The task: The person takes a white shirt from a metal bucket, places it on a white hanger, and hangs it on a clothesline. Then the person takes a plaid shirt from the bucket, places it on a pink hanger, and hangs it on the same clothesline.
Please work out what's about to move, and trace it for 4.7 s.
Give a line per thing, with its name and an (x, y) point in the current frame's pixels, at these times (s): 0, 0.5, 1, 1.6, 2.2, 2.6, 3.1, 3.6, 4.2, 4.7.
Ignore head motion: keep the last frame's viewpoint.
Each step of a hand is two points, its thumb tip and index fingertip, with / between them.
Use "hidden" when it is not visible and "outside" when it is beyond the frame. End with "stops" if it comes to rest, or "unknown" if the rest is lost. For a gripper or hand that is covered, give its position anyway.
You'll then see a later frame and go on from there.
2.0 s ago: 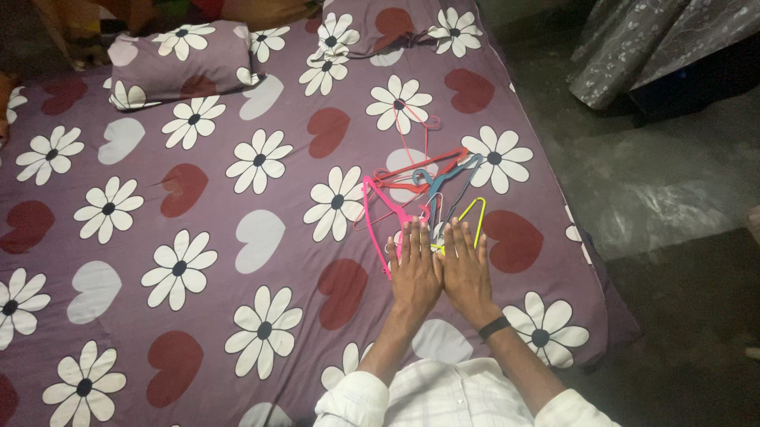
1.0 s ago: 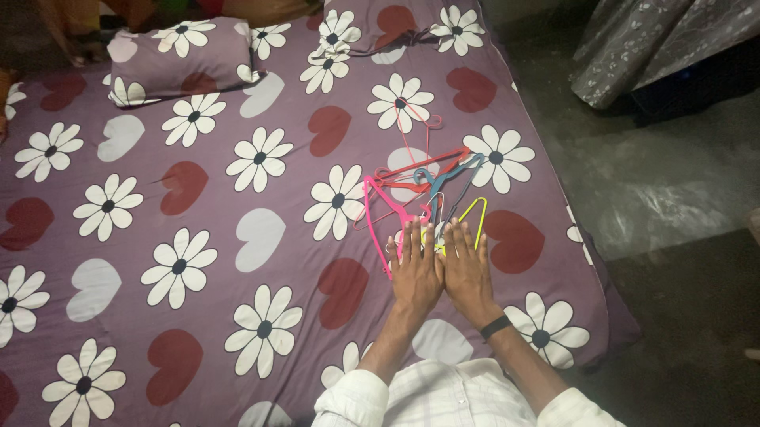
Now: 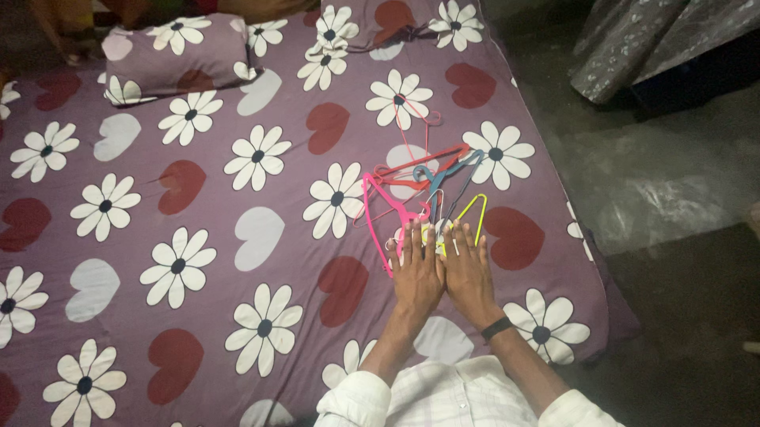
white wire hanger: (438, 209) (438, 209) (438, 209) (438, 209) (396, 192) (399, 179) (434, 173) (533, 205) (634, 274) outside
left hand: (439, 257)/(429, 227) (431, 269)/(420, 241) (424, 273)/(414, 249) (413, 283)/(406, 262) (412, 293)/(402, 278) (406, 292)/(398, 272) (412, 280)/(409, 276) (450, 271)/(451, 270) (477, 306)/(479, 304) (529, 377)/(530, 376)
right hand: (441, 259)/(449, 229) (432, 270)/(437, 241) (424, 273)/(427, 250) (415, 285)/(417, 266) (414, 291)/(414, 271) (410, 289)/(411, 264) (419, 282)/(435, 263) (452, 317)/(474, 297) (472, 344)/(496, 332) (512, 420)/(539, 413)

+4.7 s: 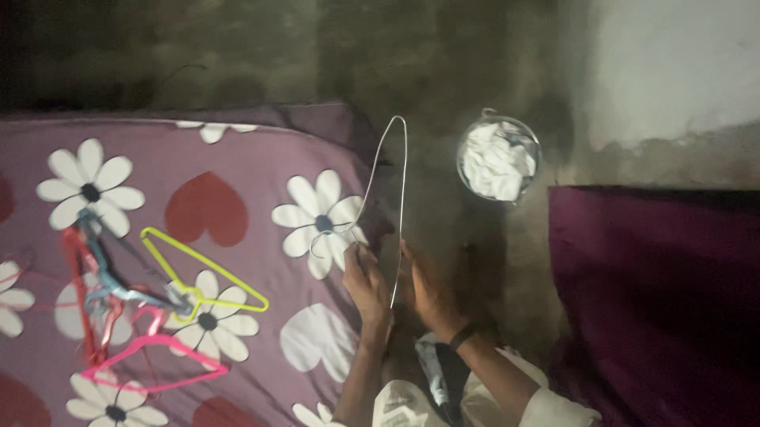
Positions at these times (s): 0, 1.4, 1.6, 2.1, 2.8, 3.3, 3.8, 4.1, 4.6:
white wire hanger: (382, 219) (451, 164) (447, 164) (461, 167) (452, 249) (566, 251) (750, 285) outside (674, 241)
white collared shirt: (498, 160) (498, 160) (491, 152) (498, 151) (498, 274) (575, 334) (594, 306) (645, 305) (647, 303)
left hand: (363, 250)/(364, 243) (436, 207)/(434, 199) (434, 208)/(432, 198) (443, 210)/(443, 208) (420, 235)/(442, 226) (488, 249)/(518, 243) (557, 321)/(569, 276) (573, 342)/(593, 285) (530, 299)/(531, 275)
right hand: (414, 275)/(408, 246) (492, 188)/(498, 161) (497, 181)/(500, 171) (522, 180)/(535, 180) (578, 315)/(583, 297) (622, 421)/(604, 392) (607, 340)/(599, 295) (681, 292)/(638, 229) (686, 227)/(671, 212)

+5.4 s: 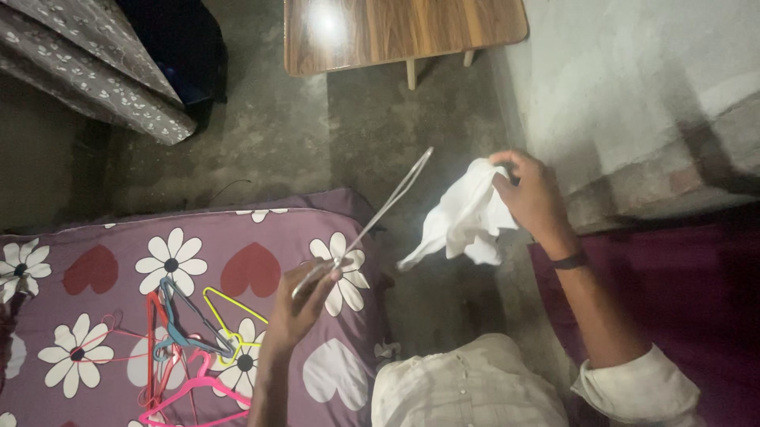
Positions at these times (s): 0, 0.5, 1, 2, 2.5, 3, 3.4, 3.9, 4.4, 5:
white wire hanger: (356, 241) (396, 261) (397, 260) (437, 220) (452, 207) (492, 213) (491, 230) (490, 231) (498, 234) (480, 222)
white collared shirt: (468, 216) (459, 212) (455, 240) (461, 234) (470, 257) (462, 259) (437, 246) (425, 239) (422, 237) (430, 227)
left hand: (338, 275)/(343, 266) (369, 275)/(378, 260) (382, 283)/(391, 267) (393, 241)/(372, 208) (424, 245)/(419, 236) (380, 218)/(385, 220) (358, 209)/(360, 206) (339, 205)/(338, 201) (354, 224)/(351, 206) (385, 262)/(377, 248)
right hand: (493, 176)/(492, 159) (484, 179)/(484, 163) (480, 195)/(476, 179) (459, 223)/(450, 204) (481, 213)/(478, 205) (498, 232)/(493, 219) (500, 249)/(490, 236) (496, 252)/(483, 238) (502, 250)/(487, 232) (481, 242)/(469, 224)

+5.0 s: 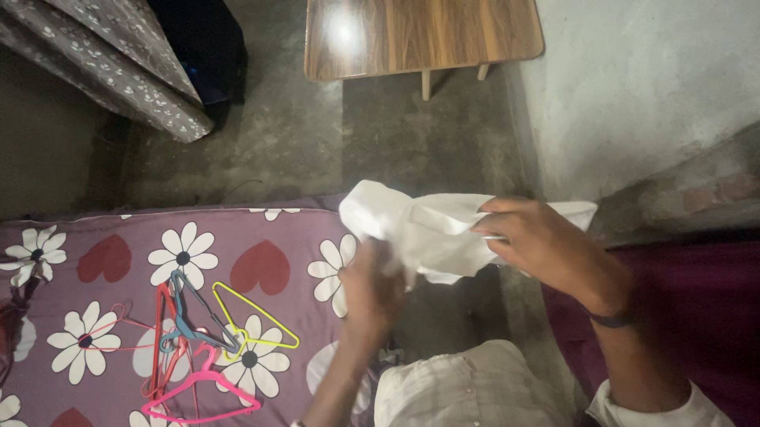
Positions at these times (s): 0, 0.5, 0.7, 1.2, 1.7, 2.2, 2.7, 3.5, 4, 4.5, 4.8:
white wire hanger: (489, 228) (499, 213) (517, 196) (555, 195) (543, 198) (526, 206) (519, 203) (518, 208) (528, 232) (532, 233) (485, 189)
white collared shirt: (439, 231) (428, 232) (446, 224) (455, 233) (467, 236) (468, 240) (484, 232) (482, 238) (490, 264) (493, 266) (465, 243)
left hand: (394, 264)/(386, 250) (465, 318)/(455, 307) (373, 239)/(337, 204) (319, 234)/(318, 217) (383, 238)/(377, 211) (393, 209)/(394, 198) (411, 228)/(407, 209) (397, 232)/(395, 194) (408, 242)/(408, 185) (411, 241)/(410, 188) (362, 223)/(352, 173)
right hand: (489, 247)/(478, 229) (483, 223)/(483, 208) (503, 209)/(509, 194) (546, 213)/(557, 189) (540, 216)/(552, 197) (528, 226)/(539, 211) (520, 213)/(524, 190) (531, 183)/(506, 186) (504, 205)/(466, 206) (459, 198)/(445, 187) (570, 187)/(565, 163)

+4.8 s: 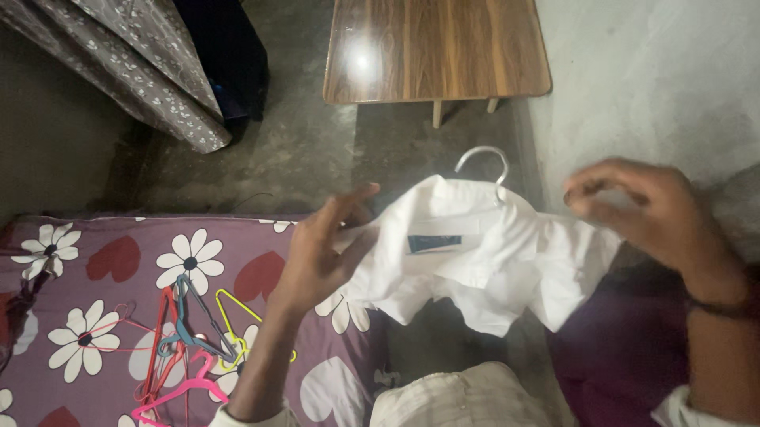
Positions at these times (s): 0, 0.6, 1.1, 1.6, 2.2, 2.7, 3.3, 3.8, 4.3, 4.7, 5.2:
white wire hanger: (496, 208) (461, 174) (462, 178) (440, 159) (450, 168) (513, 123) (604, 91) (670, 72) (640, 89) (617, 159) (584, 115)
white collared shirt: (475, 259) (430, 227) (441, 230) (436, 237) (442, 236) (472, 214) (495, 189) (496, 186) (515, 200) (514, 213) (507, 213)
left hand: (376, 234)/(371, 186) (338, 216)/(345, 191) (332, 216)/(340, 195) (316, 209)/(323, 187) (314, 213)/(323, 192) (311, 165)/(315, 123) (290, 138)/(294, 143) (300, 115)/(309, 135) (372, 147)/(371, 136) (373, 126)/(359, 135) (377, 136)/(373, 137)
right hand: (580, 211)/(575, 189) (567, 194)/(577, 180) (589, 175)/(580, 161) (595, 197)/(599, 191) (619, 185)/(611, 177) (635, 152)/(633, 145) (676, 155)/(672, 142) (699, 162)/(692, 154) (697, 166)/(687, 163) (696, 173)/(687, 165) (671, 158)/(664, 133)

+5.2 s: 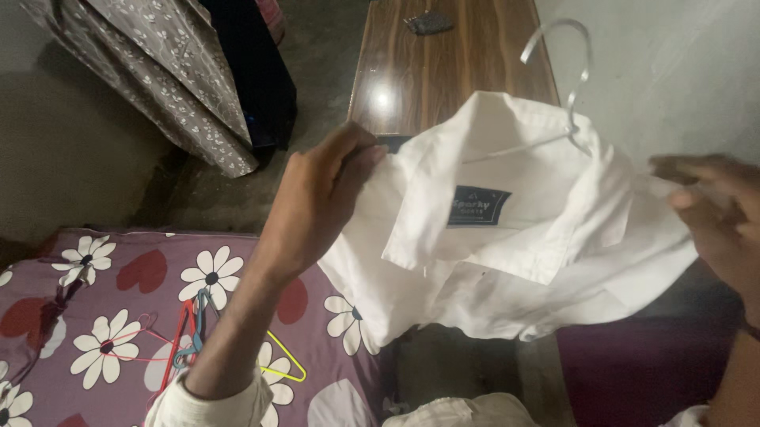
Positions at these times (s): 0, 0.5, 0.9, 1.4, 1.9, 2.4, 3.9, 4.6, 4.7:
white wire hanger: (568, 138) (553, 166) (541, 169) (528, 156) (561, 106) (533, 91) (356, 149) (104, 36) (70, 6)
white collared shirt: (505, 231) (489, 237) (489, 241) (495, 235) (482, 214) (471, 224) (378, 248) (177, 188) (156, 175)
left hand: (378, 158)/(376, 160) (380, 185)/(382, 179) (462, 213)/(462, 132) (508, 199)/(503, 151) (362, 192)/(360, 166) (363, 181)/(352, 162) (244, 264)/(233, 268) outside outside
right hand: (669, 180)/(664, 156) (556, 164)/(544, 164) (545, 168)/(532, 169) (523, 154)/(517, 150) (552, 112)/(550, 116) (527, 93)/(526, 107) (448, 136)/(445, 124) (266, 66)/(250, 51) (239, 36)/(220, 22)

